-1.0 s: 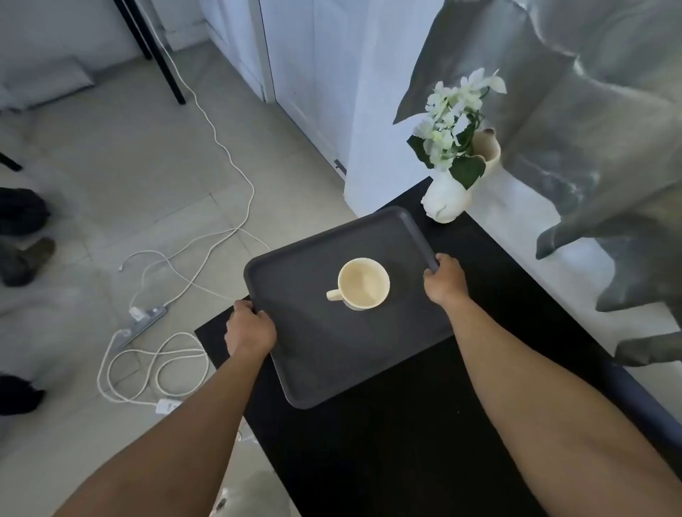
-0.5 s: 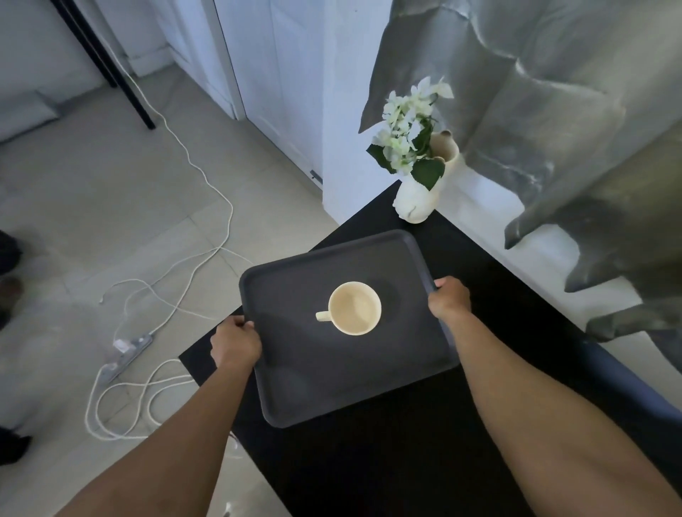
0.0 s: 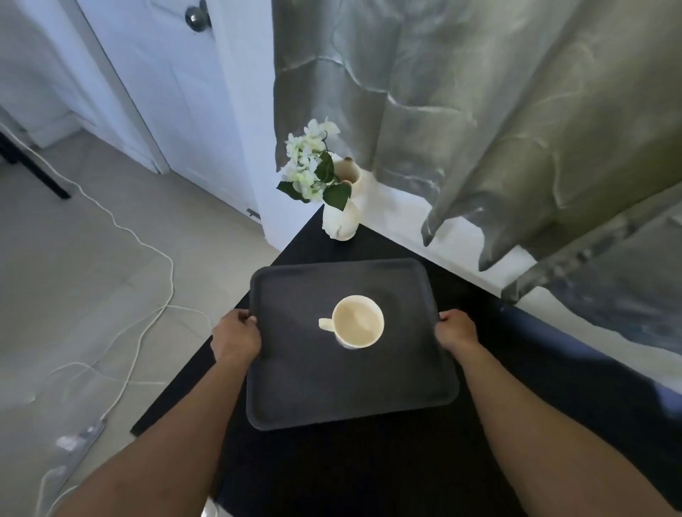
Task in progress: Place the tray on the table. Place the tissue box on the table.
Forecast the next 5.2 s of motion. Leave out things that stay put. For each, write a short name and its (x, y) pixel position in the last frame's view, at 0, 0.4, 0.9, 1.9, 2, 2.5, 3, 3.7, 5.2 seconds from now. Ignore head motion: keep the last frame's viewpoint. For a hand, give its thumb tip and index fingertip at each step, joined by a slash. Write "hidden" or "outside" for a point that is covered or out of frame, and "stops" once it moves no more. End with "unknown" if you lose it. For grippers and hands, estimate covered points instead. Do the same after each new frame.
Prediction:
dark gray tray: (347, 340) (404, 334) (419, 321) (407, 314) stops
cream mug: (358, 323) (418, 325) (431, 313) (418, 306) stops
white tissue box with wooden lid: hidden outside outside outside outside outside outside outside (657, 488)
left hand: (249, 318)/(248, 315) (321, 283)/(321, 278) (349, 265)/(348, 259) (346, 257)/(344, 254) (346, 257)/(345, 254) (353, 265)/(347, 253) (428, 249)/(419, 256) outside (661, 464)/(643, 441)
right hand: (441, 326)/(432, 327) (497, 365)/(492, 369) (500, 368)/(501, 367) (488, 362)/(490, 356) (488, 361)/(491, 355) (498, 356)/(497, 354) (571, 386)/(559, 397) outside outside

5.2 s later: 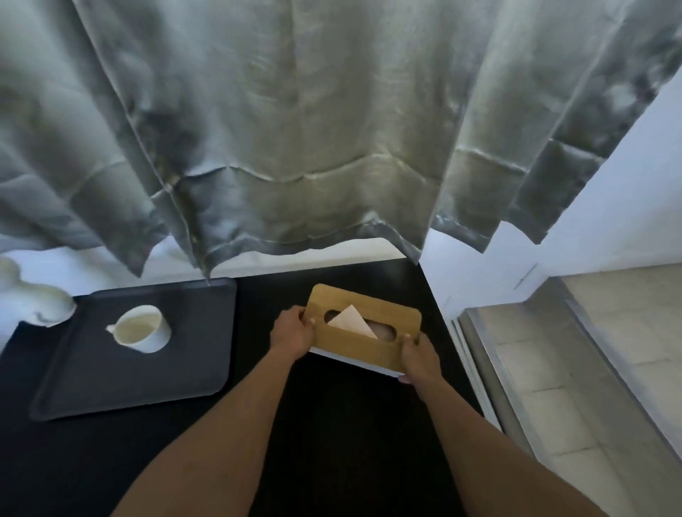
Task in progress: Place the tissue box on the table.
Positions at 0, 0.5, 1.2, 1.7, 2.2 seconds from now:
white tissue box with wooden lid: (360, 330) (316, 301) (315, 285) (316, 283) (313, 279)
left hand: (312, 318)/(308, 311) (262, 295)/(257, 295) (263, 271)/(261, 275) (262, 277)/(260, 274) (261, 290)/(257, 283)
right hand: (405, 332)/(408, 336) (344, 276)/(350, 278) (344, 264)/(348, 261) (346, 266)/(349, 270) (345, 276)/(348, 276)

